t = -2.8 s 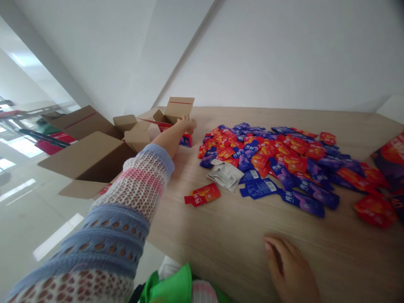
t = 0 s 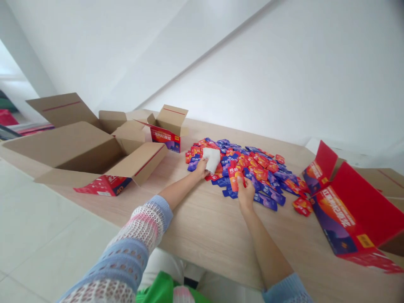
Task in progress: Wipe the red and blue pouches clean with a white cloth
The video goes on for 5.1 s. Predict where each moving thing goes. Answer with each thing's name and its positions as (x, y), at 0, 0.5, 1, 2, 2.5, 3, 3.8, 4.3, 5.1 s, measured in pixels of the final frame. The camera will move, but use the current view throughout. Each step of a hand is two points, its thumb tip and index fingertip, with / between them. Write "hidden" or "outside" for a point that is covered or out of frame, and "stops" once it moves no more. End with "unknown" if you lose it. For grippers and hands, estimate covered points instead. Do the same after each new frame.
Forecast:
red pouch: (235, 178) (238, 180) (223, 178) (227, 183) (220, 200) (218, 200) (219, 190) (215, 200) (210, 207)
white cloth: (211, 160) (221, 174) (225, 184) (238, 192) (225, 191) (220, 190) (233, 180) (256, 189) (215, 204)
left hand: (210, 154)/(211, 154) (217, 169)/(219, 168) unknown
right hand: (239, 176)/(239, 178) (235, 183)/(240, 181) (229, 188)/(227, 182) (240, 181)/(244, 179) (228, 186)/(229, 180) (226, 190)/(221, 180) (243, 186)/(237, 175) (254, 187)/(274, 178) (216, 202)/(216, 194)

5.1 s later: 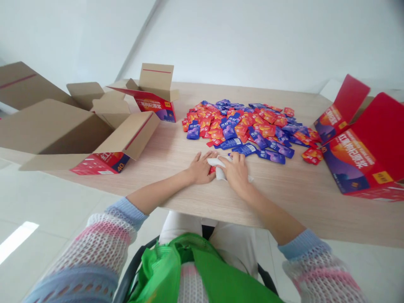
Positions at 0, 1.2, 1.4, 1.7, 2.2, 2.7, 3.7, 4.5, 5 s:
red pouch: (213, 170) (223, 160) (220, 162) (220, 159) (229, 155) (226, 162) (223, 167) (224, 161) (224, 156)
white cloth: (218, 167) (239, 159) (230, 159) (228, 164) (247, 155) (230, 160) (234, 166) (232, 174) (223, 166)
left hand: (217, 172)/(220, 156) (220, 170)/(222, 153) (223, 172)/(224, 155) (222, 172)/(223, 154) (217, 158)/(224, 153) (220, 165)/(218, 167) (219, 180)/(220, 171) (219, 178)/(218, 173) (220, 179)/(218, 175)
right hand: (219, 165)/(218, 158) (239, 156)/(235, 152) (234, 158)/(227, 152) (234, 162)/(221, 163) (256, 151)/(243, 147) (231, 159)/(223, 154) (234, 160)/(231, 157) (227, 165)/(220, 162) (224, 162)/(220, 159)

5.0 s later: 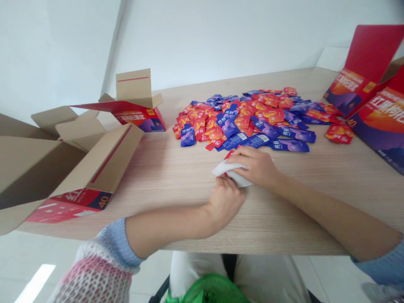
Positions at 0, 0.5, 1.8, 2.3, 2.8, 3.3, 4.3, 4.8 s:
red pouch: (230, 159) (228, 168) (232, 168) (232, 164) (235, 165) (234, 160) (240, 158) (237, 163)
white cloth: (233, 173) (237, 161) (243, 172) (239, 171) (255, 152) (234, 173) (233, 171) (260, 153)
right hand: (232, 168)/(226, 164) (237, 157)/(231, 148) (248, 164)/(234, 162) (235, 167)/(232, 163) (267, 149)/(257, 142) (234, 176)/(226, 171) (237, 169)/(230, 162) (264, 146)/(264, 143)

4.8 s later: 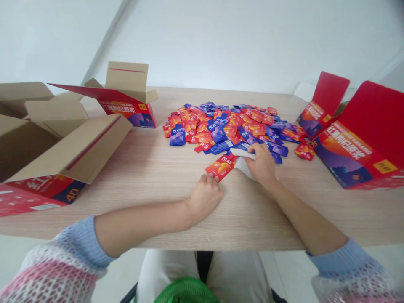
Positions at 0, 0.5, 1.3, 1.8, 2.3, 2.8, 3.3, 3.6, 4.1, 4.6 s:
red pouch: (222, 167) (222, 168) (223, 171) (219, 171) (225, 168) (221, 165) (217, 162) (211, 164) (209, 167) (215, 174)
white cloth: (243, 160) (216, 175) (241, 158) (229, 163) (247, 152) (223, 168) (242, 161) (242, 158) (231, 165) (233, 168)
right hand: (247, 154)/(248, 151) (215, 177)/(212, 169) (243, 154)/(244, 150) (229, 161)/(226, 156) (257, 150)/(244, 145) (218, 173)/(212, 172) (244, 160)/(237, 158) (247, 156)/(239, 152) (230, 164)/(226, 154) (229, 165)/(220, 163)

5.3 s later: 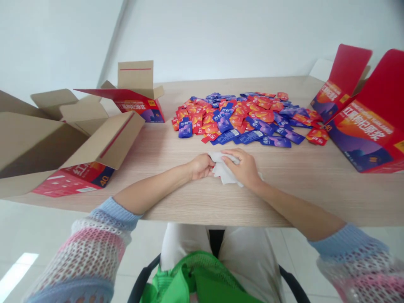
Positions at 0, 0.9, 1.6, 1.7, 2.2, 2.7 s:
red pouch: hidden (227, 164) (221, 164) (223, 162) (219, 167) (228, 162)
white cloth: (225, 167) (252, 145) (236, 167) (241, 167) (230, 164) (248, 159)
right hand: (224, 156)/(222, 152) (252, 137)/(251, 130) (232, 157)/(227, 154) (240, 154)/(234, 152) (230, 157)/(225, 155) (246, 150)/(241, 147)

